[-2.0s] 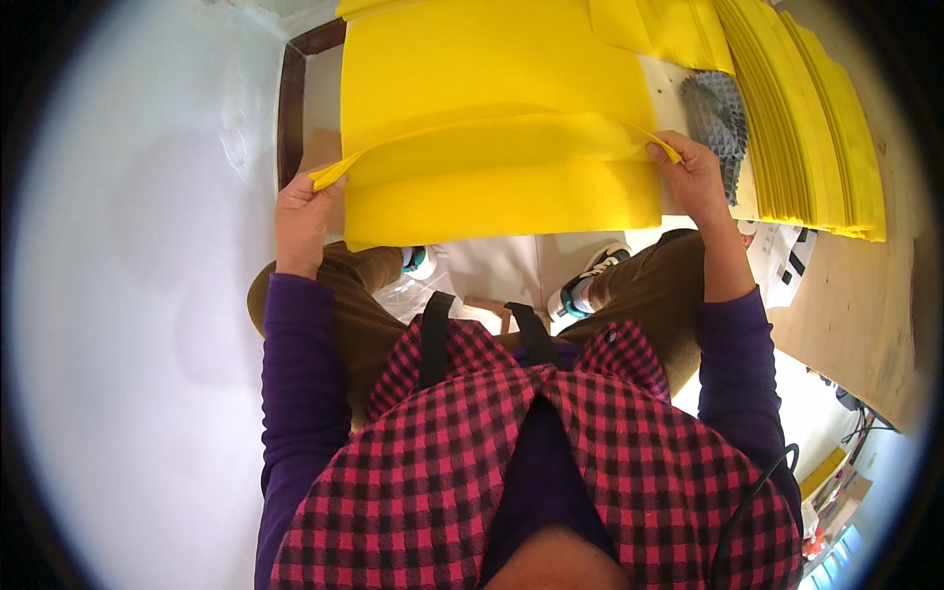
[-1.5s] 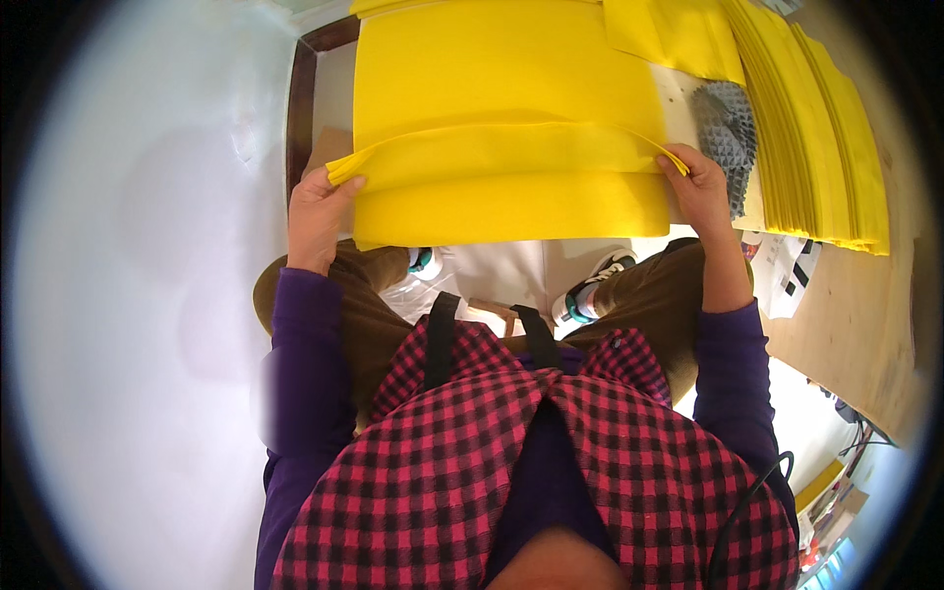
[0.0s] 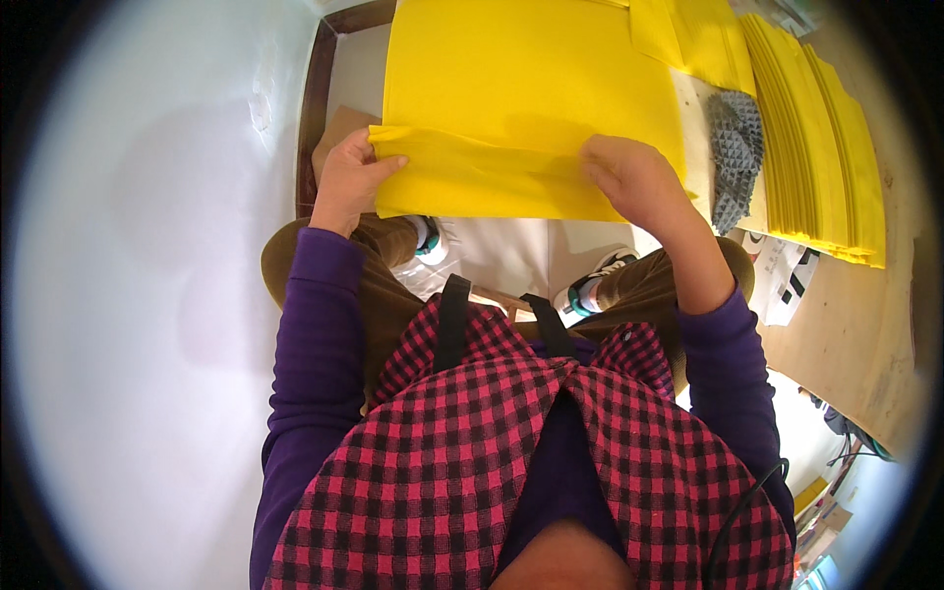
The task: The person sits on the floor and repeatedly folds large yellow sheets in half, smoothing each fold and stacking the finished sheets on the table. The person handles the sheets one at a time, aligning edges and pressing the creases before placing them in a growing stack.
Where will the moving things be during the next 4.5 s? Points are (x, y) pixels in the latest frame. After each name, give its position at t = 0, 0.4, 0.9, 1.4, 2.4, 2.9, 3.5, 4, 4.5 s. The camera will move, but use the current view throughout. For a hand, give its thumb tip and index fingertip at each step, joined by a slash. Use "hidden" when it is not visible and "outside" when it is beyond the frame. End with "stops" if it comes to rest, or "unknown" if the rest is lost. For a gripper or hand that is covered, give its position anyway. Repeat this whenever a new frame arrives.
large yellow fabric sheet: (524, 103) (523, 90) (523, 67) (518, 66) (533, 70) (535, 74) (538, 72) (547, 67) (546, 69)
left hand: (402, 157)/(404, 135) (388, 133)/(396, 122) (393, 93)/(399, 87) (395, 93)/(391, 86) (400, 99)/(391, 75) (399, 97)/(389, 73) (388, 86)/(379, 66) (385, 82)/(384, 63) (409, 95)/(396, 57)
right hand: (587, 166)/(588, 160) (587, 121)/(586, 113) (581, 85)/(583, 78) (572, 80)/(576, 75) (525, 117)/(548, 74) (631, 101)/(659, 75) (722, 130)/(695, 109) (712, 132)/(684, 110) (665, 148)/(685, 107)

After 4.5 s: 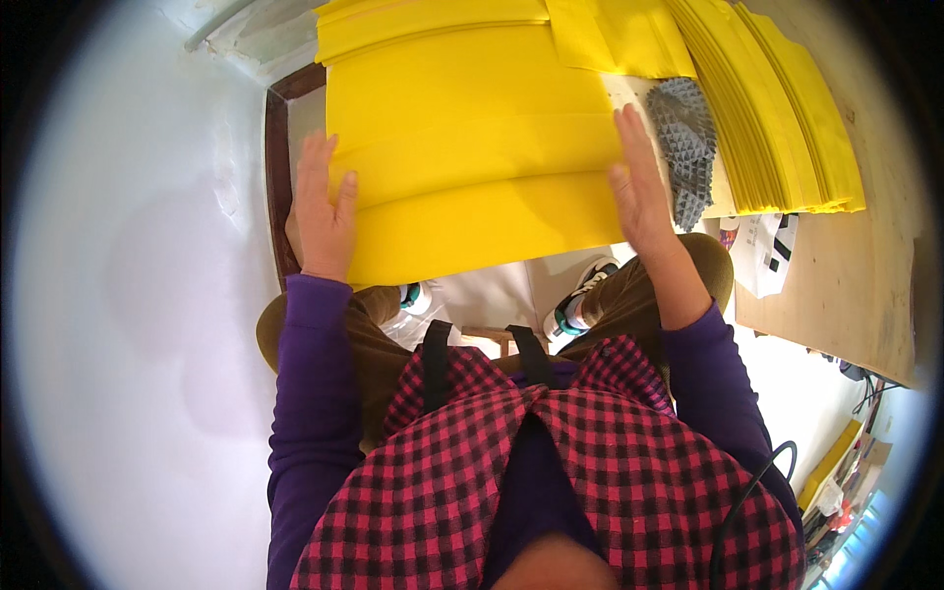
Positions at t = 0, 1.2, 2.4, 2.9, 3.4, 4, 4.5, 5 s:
large yellow fabric sheet: (472, 115) (469, 112) (466, 111) (462, 113) (462, 106) (462, 109) (467, 108) (468, 96)
left hand: (352, 171)/(332, 135) (425, 207)/(423, 156) (496, 193)/(491, 144) (417, 173)/(386, 138) unknown
right hand: (607, 164)/(621, 113) (531, 189)/(557, 119) (553, 158)/(588, 113) (554, 157)/(587, 113) (442, 179)/(462, 124) (597, 151)/(615, 122) (626, 149)/(617, 162) (619, 141)/(612, 150)

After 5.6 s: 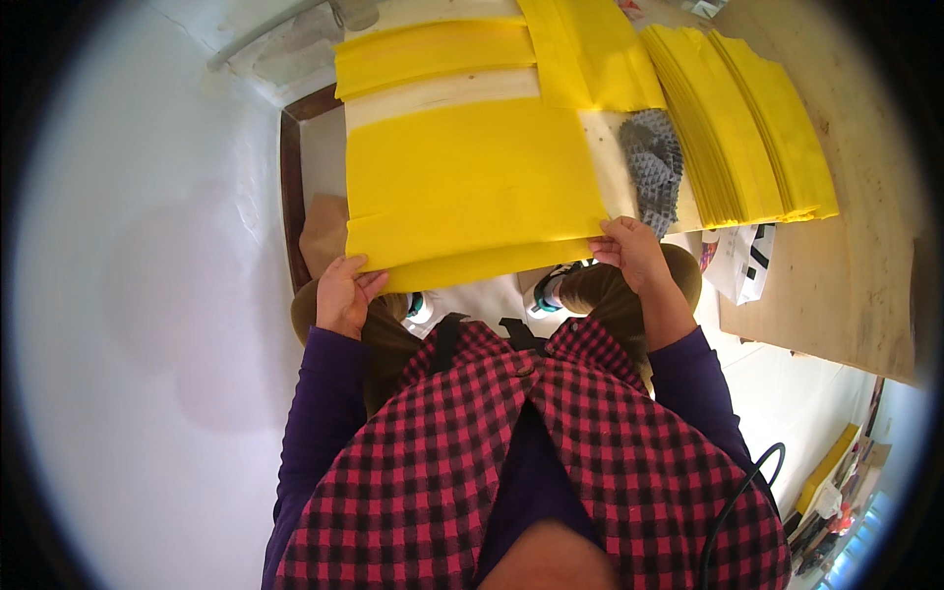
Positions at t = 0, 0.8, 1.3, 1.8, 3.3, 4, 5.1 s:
large yellow fabric sheet: (472, 184) (474, 191) (471, 183) (470, 184) (474, 203) stops
left hand: (358, 251)/(362, 244) (353, 181)/(360, 180) (348, 166)/(350, 155) (340, 188)/(341, 171) (354, 217)/(357, 210) (328, 214)/(342, 208) (465, 194)/(443, 158)
right hand: (605, 215)/(603, 225) (585, 154)/(584, 160) (573, 128)/(570, 125) (589, 141)/(587, 131) (601, 156)/(592, 150) (578, 150)/(581, 142) (594, 152)/(588, 143)

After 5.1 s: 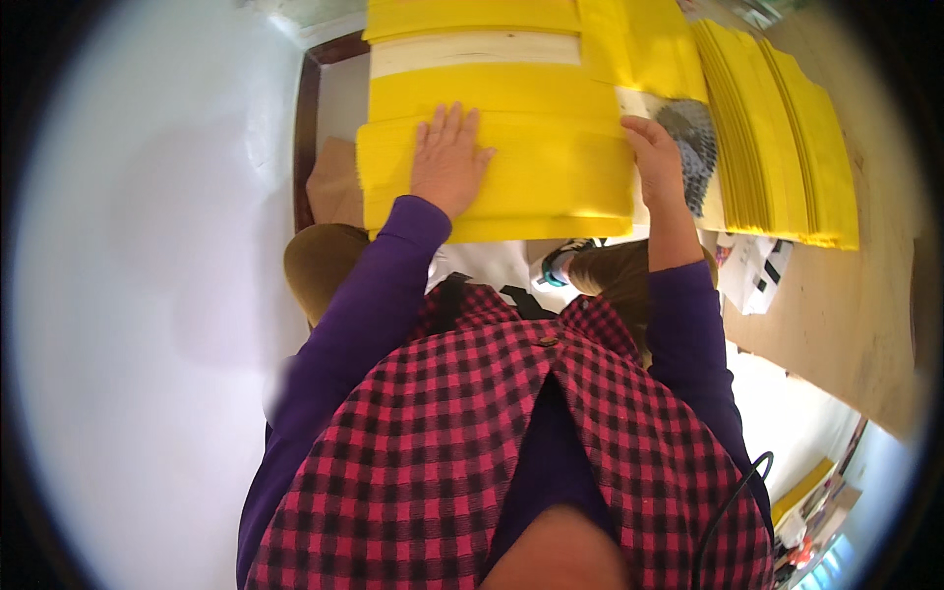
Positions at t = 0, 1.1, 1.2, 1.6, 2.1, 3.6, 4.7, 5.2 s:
left hand: (488, 151)/(470, 111) (488, 151)/(474, 113) (488, 153)/(474, 114) (494, 157)/(478, 116) (500, 167)/(479, 126) (496, 175)/(476, 136) (503, 149)/(469, 114) (443, 147)/(401, 118)
right hand: (628, 131)/(623, 120) (633, 149)/(629, 139) (634, 151)/(633, 139) (557, 149)/(575, 113) (545, 153)/(564, 114) (521, 156)/(546, 116) (529, 152)/(550, 115) (586, 139)/(624, 112)

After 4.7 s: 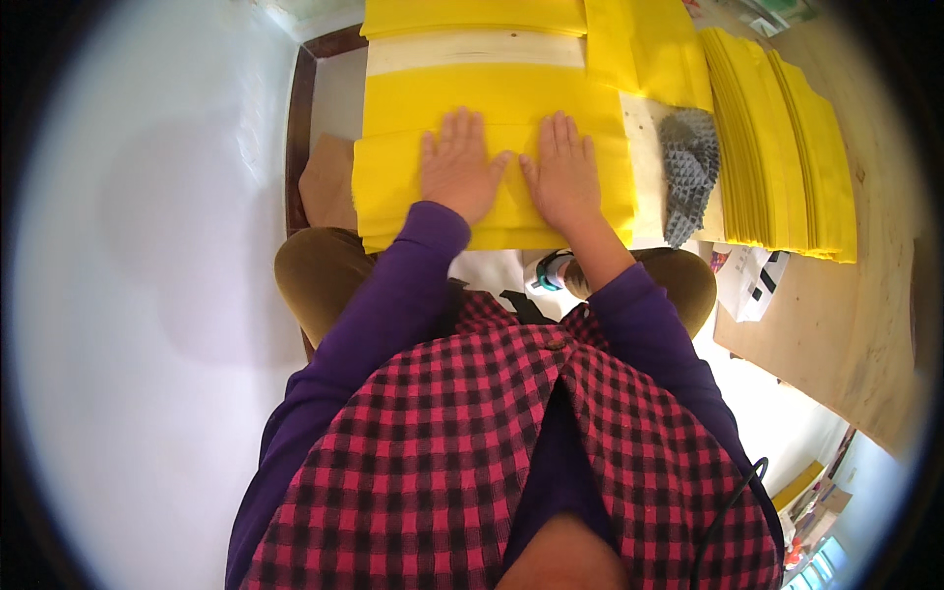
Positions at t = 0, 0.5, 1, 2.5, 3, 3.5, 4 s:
folded yellow fabric sheet: (786, 140) (786, 140) (786, 140) (779, 140) (789, 139) (788, 135) (725, 33)
left hand: (502, 153)/(469, 115) (441, 149)/(398, 118) (436, 154)/(393, 122) unknown
right hand: (529, 157)/(552, 119) (588, 146)/(628, 118) (500, 131)/(535, 94) (782, 224)/(787, 210) (809, 218)/(813, 207) (791, 214)/(799, 206) (745, 102)/(752, 89)

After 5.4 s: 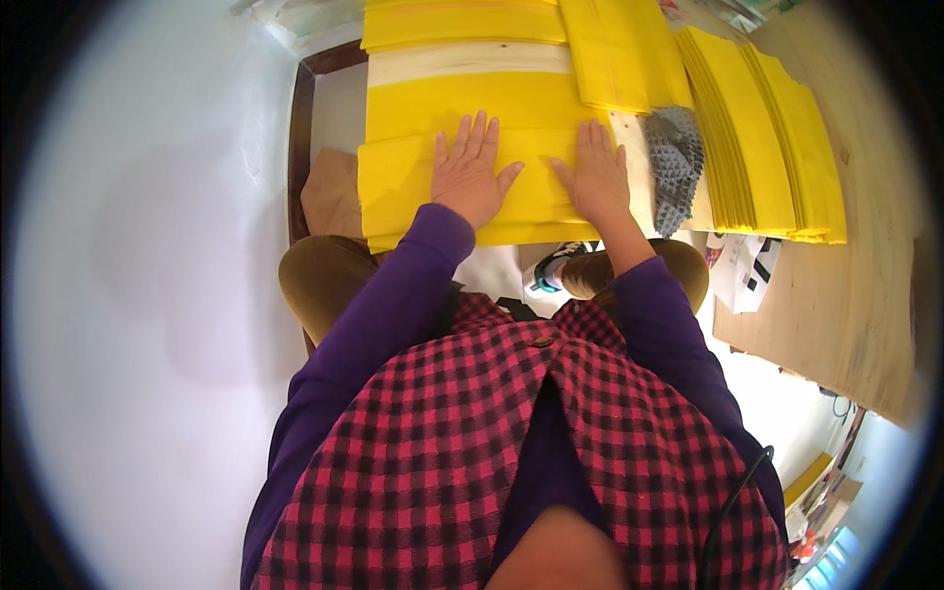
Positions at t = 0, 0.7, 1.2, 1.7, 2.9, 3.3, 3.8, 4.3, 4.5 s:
large yellow fabric sheet: (494, 177) (494, 178) (495, 179) (493, 176) (761, 141) (751, 134) (754, 143) (773, 162) (773, 162)
left hand: (508, 163)/(481, 117) (441, 174)/(407, 137) (440, 170)/(409, 133) (438, 205)/(434, 174) (702, 68)/(706, 64) (716, 54)/(716, 54) (721, 49)/(719, 43) (554, 146)/(548, 93) (470, 250)/(474, 189)

